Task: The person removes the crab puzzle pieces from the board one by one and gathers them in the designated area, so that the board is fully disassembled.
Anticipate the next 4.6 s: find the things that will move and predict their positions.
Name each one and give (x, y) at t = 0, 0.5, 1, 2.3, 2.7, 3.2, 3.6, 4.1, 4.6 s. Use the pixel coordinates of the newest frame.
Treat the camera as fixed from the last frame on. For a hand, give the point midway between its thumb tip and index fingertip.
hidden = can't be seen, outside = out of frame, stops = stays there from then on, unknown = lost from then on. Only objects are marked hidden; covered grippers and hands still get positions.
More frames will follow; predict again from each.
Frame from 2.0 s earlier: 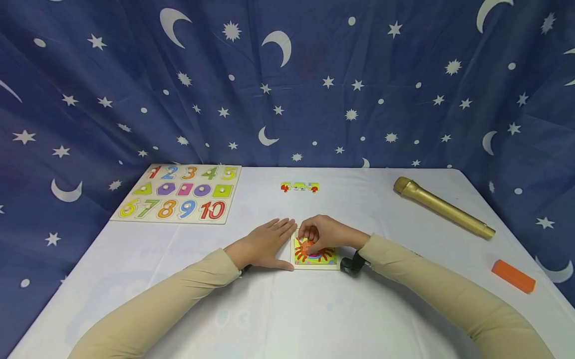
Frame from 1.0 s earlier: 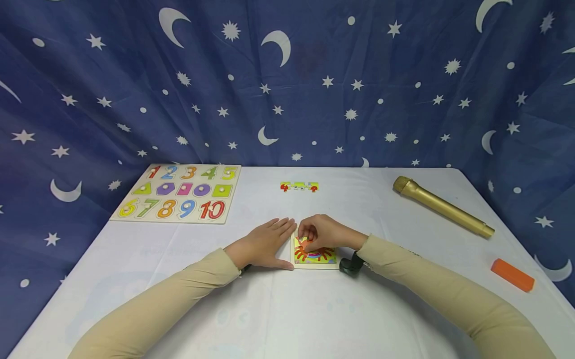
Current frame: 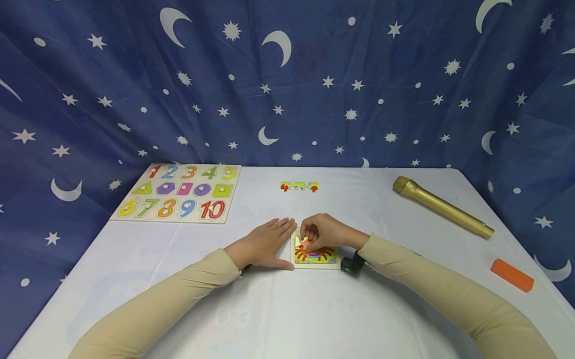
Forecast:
yellow jigsaw piece with red crab arm: (301, 242) (301, 242) (301, 241) (307, 223) (297, 201) (285, 196) stops
right hand: (303, 245) (304, 244) (304, 244) (311, 225) (300, 203) (289, 195) stops

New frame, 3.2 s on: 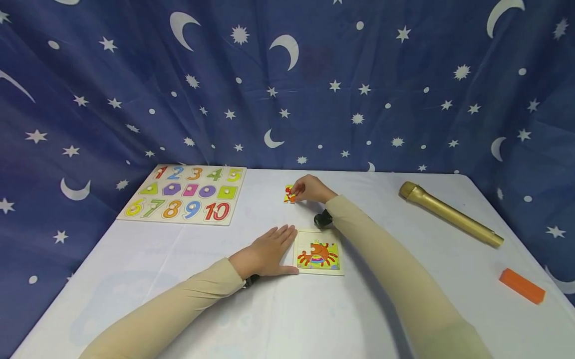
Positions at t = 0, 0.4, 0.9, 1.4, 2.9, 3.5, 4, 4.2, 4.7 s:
right hand: (293, 198) (294, 200) (293, 201) (293, 201) (317, 248) stops

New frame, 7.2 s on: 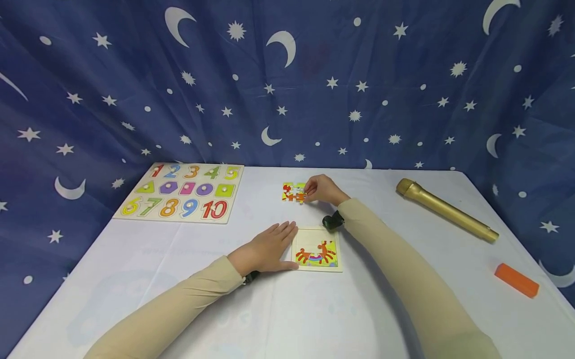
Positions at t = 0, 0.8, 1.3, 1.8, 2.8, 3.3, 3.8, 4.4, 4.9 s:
yellow-green jigsaw piece with orange crab arm: (328, 246) (328, 246) (328, 246) (328, 246) (329, 247) (329, 246) (330, 245) (330, 233) (320, 198)
right hand: (304, 197) (304, 198) (309, 200) (324, 226) (327, 250) (326, 249) (327, 249) (327, 233) (320, 200)

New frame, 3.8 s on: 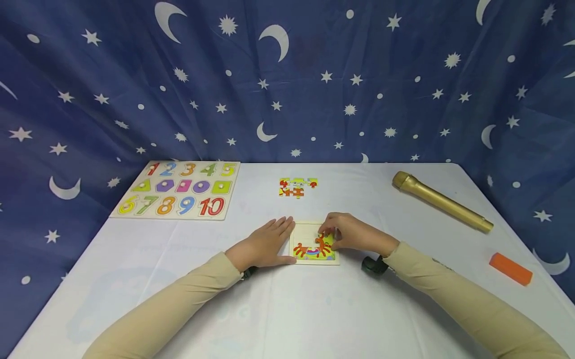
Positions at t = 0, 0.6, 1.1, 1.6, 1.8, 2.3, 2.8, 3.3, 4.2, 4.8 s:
yellow-green jigsaw piece with orange crab arm: (326, 239) (326, 227) (316, 193) stops
right hand: (324, 243) (324, 227) (317, 195) (315, 193) (316, 194) (316, 196) (310, 238) (303, 254) stops

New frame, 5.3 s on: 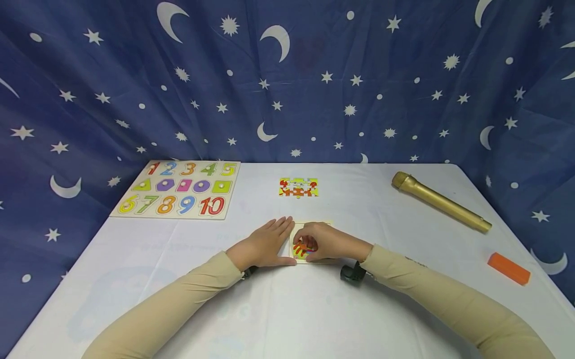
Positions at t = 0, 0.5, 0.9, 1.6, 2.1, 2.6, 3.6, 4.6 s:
yellow corner jigsaw piece with crab legs: (299, 251) (303, 248) (304, 235) (286, 201) stops
right hand: (300, 254) (304, 248) (304, 235) (287, 204) (288, 204) (287, 205) (293, 197) (314, 253)

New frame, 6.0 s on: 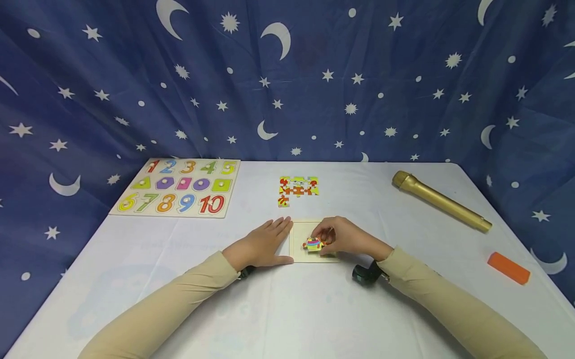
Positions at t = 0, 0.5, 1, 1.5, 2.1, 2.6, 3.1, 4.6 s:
jigsaw piece with rainbow-striped crab belly: (314, 245) (305, 203) (298, 202) stops
right hand: (315, 246) (308, 204) (300, 202) (303, 202) (324, 230) (329, 251) stops

